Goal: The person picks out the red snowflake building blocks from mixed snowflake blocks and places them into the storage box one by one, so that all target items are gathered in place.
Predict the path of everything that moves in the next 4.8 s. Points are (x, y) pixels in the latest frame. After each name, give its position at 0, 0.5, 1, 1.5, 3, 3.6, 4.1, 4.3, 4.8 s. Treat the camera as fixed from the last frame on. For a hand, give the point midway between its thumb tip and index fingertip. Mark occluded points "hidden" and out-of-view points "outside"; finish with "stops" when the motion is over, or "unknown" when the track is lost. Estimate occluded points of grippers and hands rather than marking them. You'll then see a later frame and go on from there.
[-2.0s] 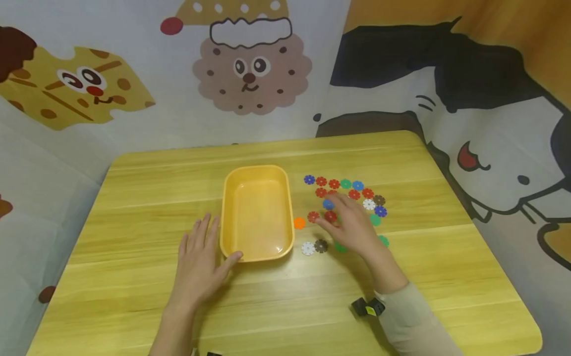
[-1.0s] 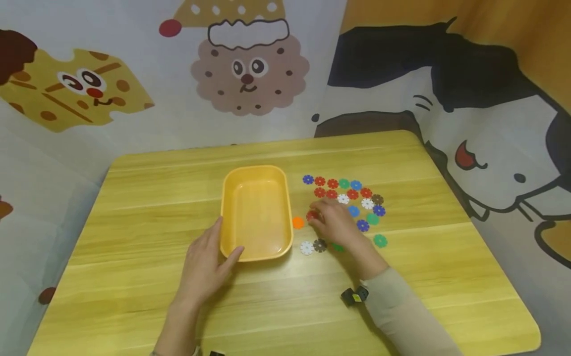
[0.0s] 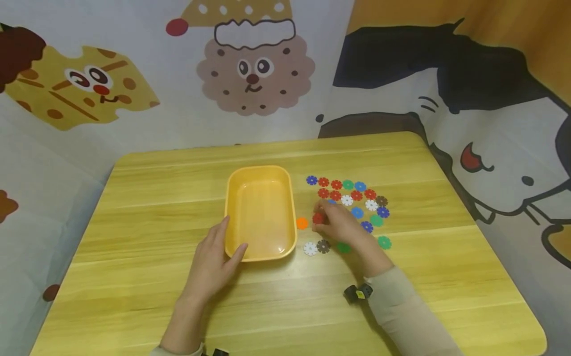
red snowflake block: (319, 219) (316, 216) (309, 204) (298, 198) (247, 189) (245, 191) (243, 197) stops
left hand: (238, 231) (237, 231) (237, 235) (237, 242) (227, 239) (227, 239) (226, 240) (224, 237) (226, 234)
right hand: (314, 221) (312, 223) (305, 205) (295, 200) (243, 190) (242, 194) (241, 187) (253, 184) (299, 184)

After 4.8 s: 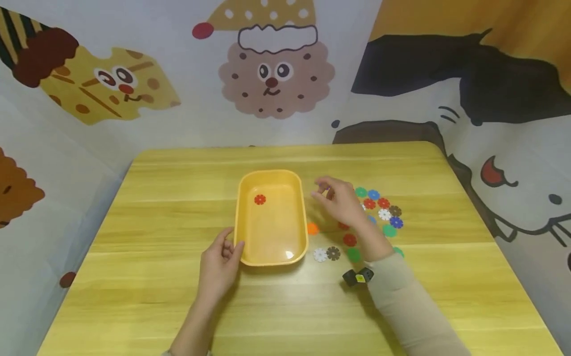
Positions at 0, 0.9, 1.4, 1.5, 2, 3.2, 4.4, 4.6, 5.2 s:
red snowflake block: (335, 199) (335, 199) (336, 199) (336, 199) (334, 198) (298, 195) (272, 197) (267, 198) (261, 204)
right hand: (314, 189) (338, 200) (337, 201) (337, 201) (333, 201) (297, 199) (271, 199) (266, 200) (260, 207)

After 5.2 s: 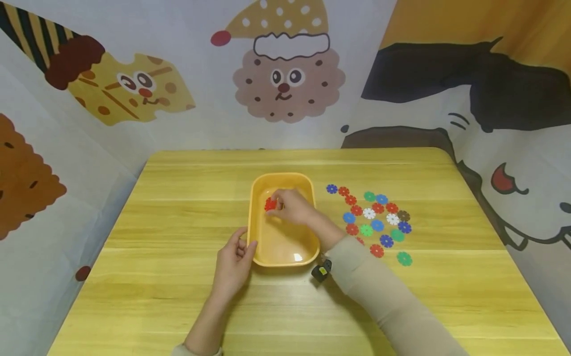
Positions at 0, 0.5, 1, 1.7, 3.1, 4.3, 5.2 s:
right hand: (269, 208) (269, 208) (278, 192) (308, 192) (341, 212) (354, 232) (349, 229)

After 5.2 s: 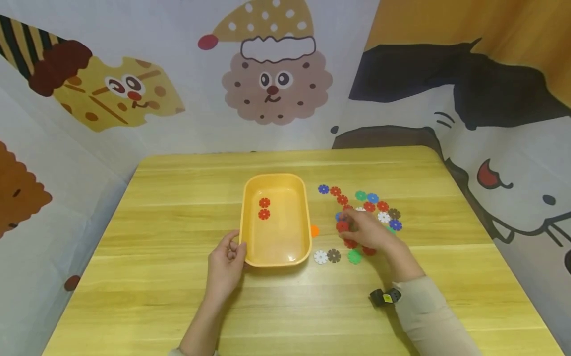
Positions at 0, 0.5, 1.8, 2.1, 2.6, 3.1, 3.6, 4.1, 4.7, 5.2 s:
red snowflake block: (343, 226) (340, 220) (309, 207) (295, 209) (277, 210) (264, 218) (260, 226) (264, 223) stops
right hand: (340, 229) (338, 226) (306, 210) (293, 212) (274, 213) (263, 224) (260, 219) (278, 205) (303, 207) (320, 214)

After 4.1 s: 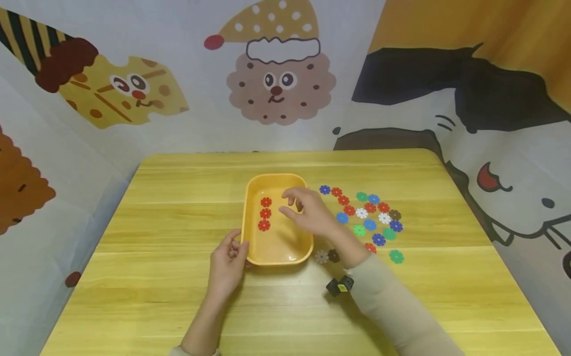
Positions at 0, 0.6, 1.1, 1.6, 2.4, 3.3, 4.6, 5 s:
red snowflake block: (351, 242) (351, 242) (351, 242) (351, 242) (352, 241) (345, 232) (344, 227) (339, 217)
left hand: (246, 236) (246, 236) (246, 236) (246, 236) (257, 231) (252, 234) stops
right hand: (281, 205) (305, 207) (322, 214) (335, 224) (353, 241) (347, 237) (341, 230) (336, 221)

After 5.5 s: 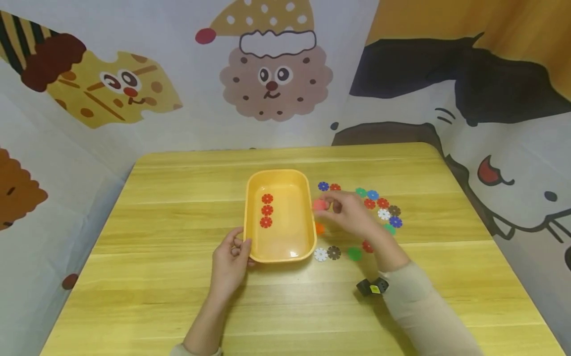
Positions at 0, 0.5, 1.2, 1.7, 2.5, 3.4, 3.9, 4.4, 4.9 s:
red snowflake block: (320, 205) (293, 211) (271, 223) (265, 232) stops
right hand: (317, 208) (291, 215) (270, 228) (265, 237) (283, 210) (321, 212) (337, 218) (348, 223) (357, 231)

